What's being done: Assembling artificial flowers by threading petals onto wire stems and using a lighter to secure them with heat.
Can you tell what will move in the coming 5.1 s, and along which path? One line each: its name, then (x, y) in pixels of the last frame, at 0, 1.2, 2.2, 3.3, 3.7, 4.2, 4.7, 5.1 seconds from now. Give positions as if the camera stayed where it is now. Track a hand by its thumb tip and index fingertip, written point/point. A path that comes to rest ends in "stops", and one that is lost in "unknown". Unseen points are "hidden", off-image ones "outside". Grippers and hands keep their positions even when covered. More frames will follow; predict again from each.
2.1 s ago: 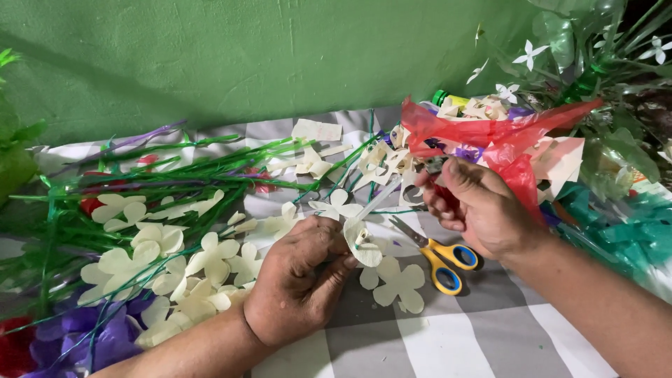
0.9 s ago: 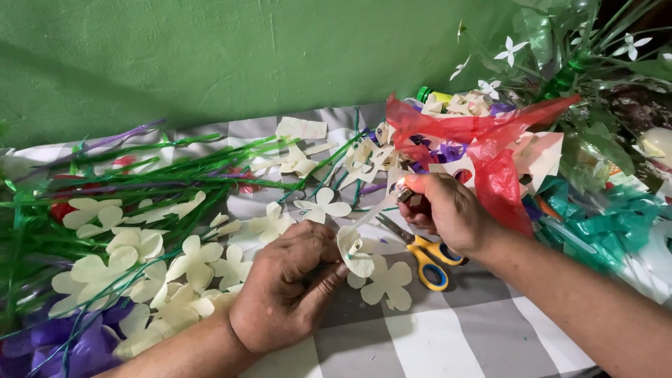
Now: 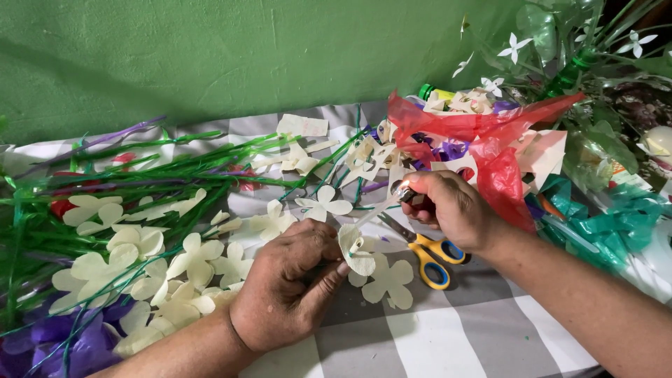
red lighter: (412, 196) (411, 196) (409, 187) (392, 188) stops
translucent glue stick: (374, 211) (374, 210) (372, 202) (392, 246) (382, 247) (379, 245) (386, 250) (384, 246)
left hand: (345, 264)/(339, 270) (344, 262)/(338, 268) (340, 257)/(334, 268) (340, 263)/(339, 268) (344, 264)/(345, 263) (346, 264)/(347, 263) (342, 257)/(346, 255) (345, 253)/(349, 246)
right hand: (416, 179)/(410, 205) (420, 179)/(408, 199) (389, 196)/(400, 174) (402, 238)/(400, 229) (394, 239)/(390, 230) (389, 237)/(386, 233) (400, 242)/(398, 238) (399, 238)/(398, 230)

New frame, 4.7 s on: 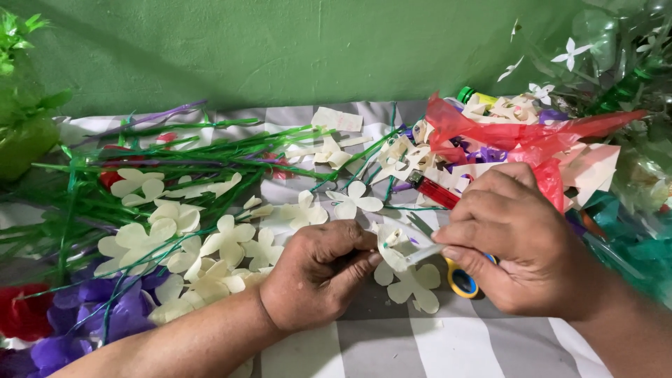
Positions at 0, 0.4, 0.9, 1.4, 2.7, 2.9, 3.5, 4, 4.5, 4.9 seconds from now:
translucent glue stick: (424, 253) (422, 249) (410, 247) (413, 247) (423, 272) (450, 248) (438, 280) (450, 285) (452, 272) (451, 290)
cream flower on green wire stem: (393, 247) (394, 241) (392, 242) (390, 241) (393, 245) (390, 241) (397, 245) (400, 253) (400, 254) (403, 260)
left hand: (378, 255)/(381, 254) (380, 252)/(385, 245) (381, 253)/(386, 243) (380, 253)/(384, 245) (382, 253)/(388, 244) (381, 253)/(386, 238) (385, 259)/(385, 241) (387, 268)/(389, 268) (389, 270)/(389, 263) (394, 277)/(392, 273)
right hand: (440, 247)/(437, 242) (439, 242)/(439, 235) (425, 241)/(431, 240) (431, 241)/(433, 240) (445, 264)/(442, 264) (464, 247)/(460, 243) (391, 274)/(412, 257) (405, 267)/(420, 254) (402, 276)/(418, 245) (419, 296)/(415, 259)

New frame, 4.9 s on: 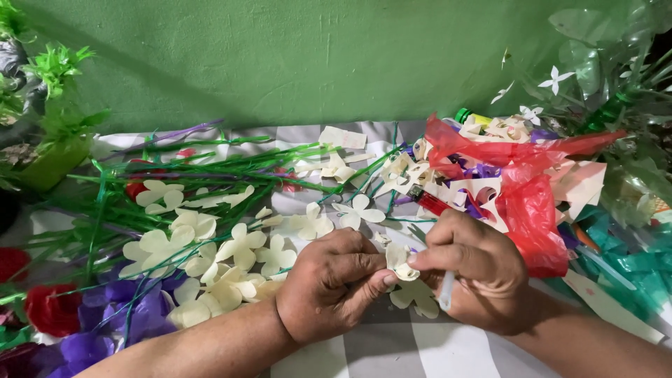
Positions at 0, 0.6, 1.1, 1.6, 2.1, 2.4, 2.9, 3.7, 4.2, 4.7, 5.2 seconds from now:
translucent glue stick: (446, 290) (448, 289) (456, 295) (458, 297) (457, 297) (450, 245) (457, 229) (428, 225) (429, 220) (415, 228) (418, 216)
cream flower on green wire stem: (402, 261) (403, 276) (406, 287) (402, 285) (401, 284) (395, 247) (412, 289) (394, 282) (397, 294) (404, 310) (401, 292)
left hand: (394, 276)/(393, 274) (393, 286)/(390, 283) (394, 291)/(398, 274) (393, 287)/(385, 288) (393, 286)/(381, 289) (389, 266)/(383, 259) (388, 277)/(396, 277) (361, 257)/(393, 269) (380, 279)/(399, 280) (388, 292)/(403, 296) (388, 281)/(397, 275)
right hand: (417, 295)/(413, 262) (409, 281)/(411, 268) (411, 291)/(402, 281) (409, 292)/(408, 287) (411, 289)/(404, 286) (417, 259)/(406, 258) (428, 242)/(414, 234) (423, 249)/(407, 248) (411, 259)/(410, 243) (404, 260)/(406, 254) (426, 241)/(419, 235)

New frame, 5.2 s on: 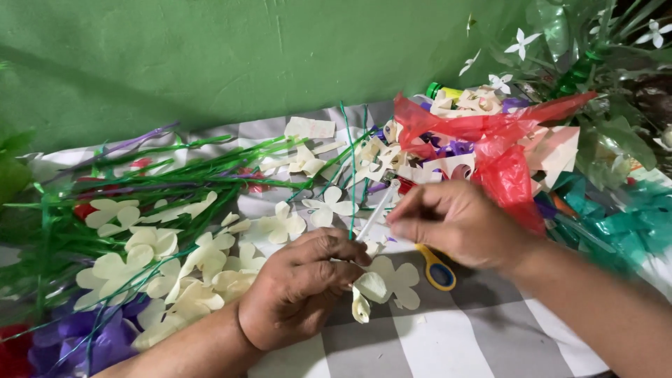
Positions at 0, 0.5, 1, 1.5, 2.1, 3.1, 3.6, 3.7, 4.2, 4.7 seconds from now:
red lighter: (404, 186) (414, 191) (419, 169) (428, 178) (418, 195) (415, 207) (414, 206) (414, 206) (414, 203) (410, 199)
cream flower on green wire stem: (365, 296) (364, 293) (365, 295) (364, 296) (368, 298) (368, 296) (367, 295) (367, 296) (367, 295) (355, 281)
left hand: (349, 287)/(361, 277) (347, 275)/(361, 269) (349, 277)/(363, 275) (350, 278)/(361, 273) (347, 292)/(362, 277) (348, 277)/(362, 278) (347, 278)/(363, 277) (345, 275)/(361, 278) (350, 278)/(361, 276) (339, 270)/(349, 268)
right hand: (397, 232)/(389, 226) (436, 191)/(441, 190) (429, 177)/(413, 160) (453, 152)/(414, 192) (428, 181)/(424, 222) (419, 184)/(411, 207) (419, 184)/(408, 208) (420, 185)/(404, 204) (423, 184)/(408, 206) (401, 205)/(386, 190)

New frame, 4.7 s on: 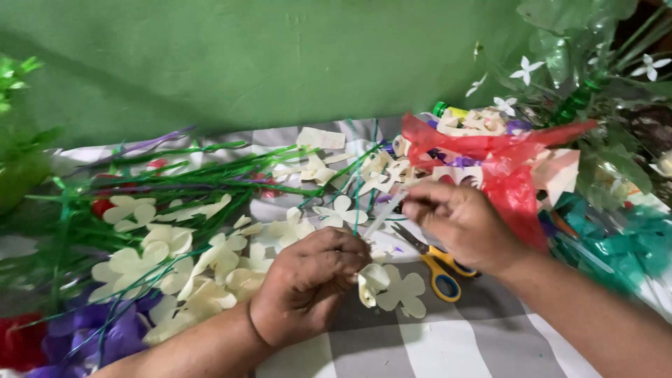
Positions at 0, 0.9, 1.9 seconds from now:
red lighter: (420, 211) (413, 198) (413, 198)
translucent glue stick: (384, 213) (405, 268) (396, 265)
right hand: (410, 217)/(396, 201) (413, 256)/(410, 245) (419, 251)/(410, 249)

